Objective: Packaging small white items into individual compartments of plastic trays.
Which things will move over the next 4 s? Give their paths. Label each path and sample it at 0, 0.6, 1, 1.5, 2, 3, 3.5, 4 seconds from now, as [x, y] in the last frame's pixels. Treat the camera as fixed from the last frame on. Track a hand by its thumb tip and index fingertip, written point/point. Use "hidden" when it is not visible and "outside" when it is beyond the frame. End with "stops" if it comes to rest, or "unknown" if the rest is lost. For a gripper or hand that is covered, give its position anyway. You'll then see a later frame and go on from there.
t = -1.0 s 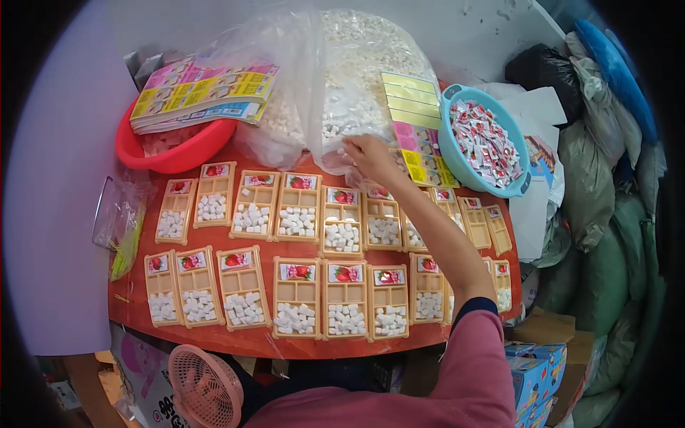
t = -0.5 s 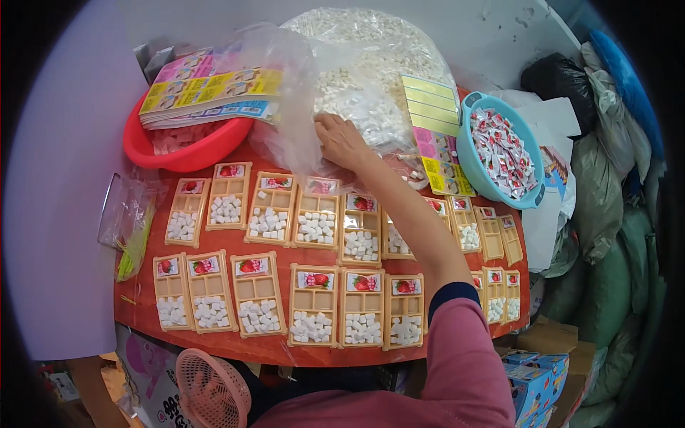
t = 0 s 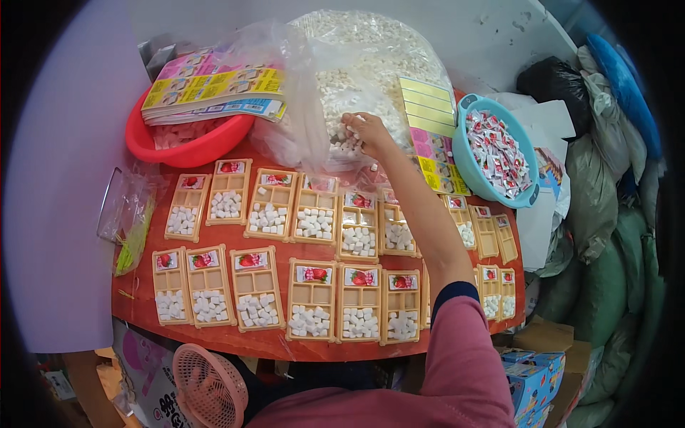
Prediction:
pink perforated plastic basket: [209, 385] [198, 380] [195, 378] [191, 377] [194, 377] [214, 385] stops
handful of white marshmallows: [351, 131] [464, 188] [492, 235] [489, 241] stops
left hand: [178, 386]/[196, 367] [176, 382]/[193, 364] [190, 380]/[190, 367] [190, 378]/[188, 363] [195, 379]/[193, 365] [180, 387]/[192, 363] stops
right hand: [341, 116]/[341, 121] [444, 176]/[439, 177] [482, 228]/[486, 222] [493, 230]/[495, 225] [490, 237]/[488, 236] [325, 125]/[321, 115] [316, 130]/[313, 123] [346, 106]/[343, 109]

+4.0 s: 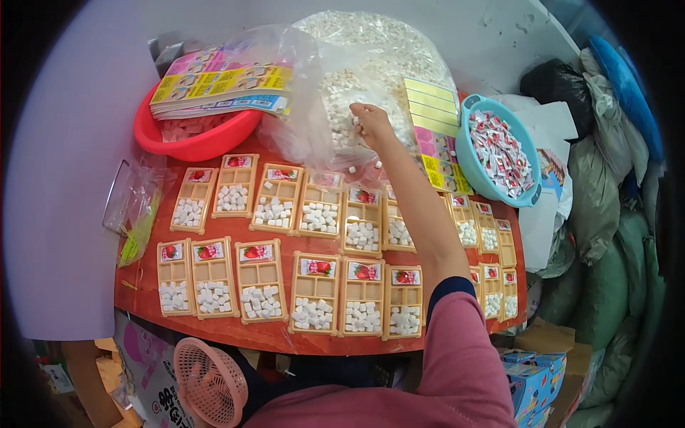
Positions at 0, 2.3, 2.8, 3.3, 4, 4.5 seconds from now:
pink perforated plastic basket: [210, 381] hidden hidden [190, 366] [142, 286] [191, 125]
handful of white marshmallows: [358, 122] [508, 252] stops
right hand: [349, 105]/[345, 108] [517, 246]/[518, 239] [515, 250]/[515, 249] [516, 255]/[517, 252] [430, 295]/[428, 289] [392, 344]/[388, 339]

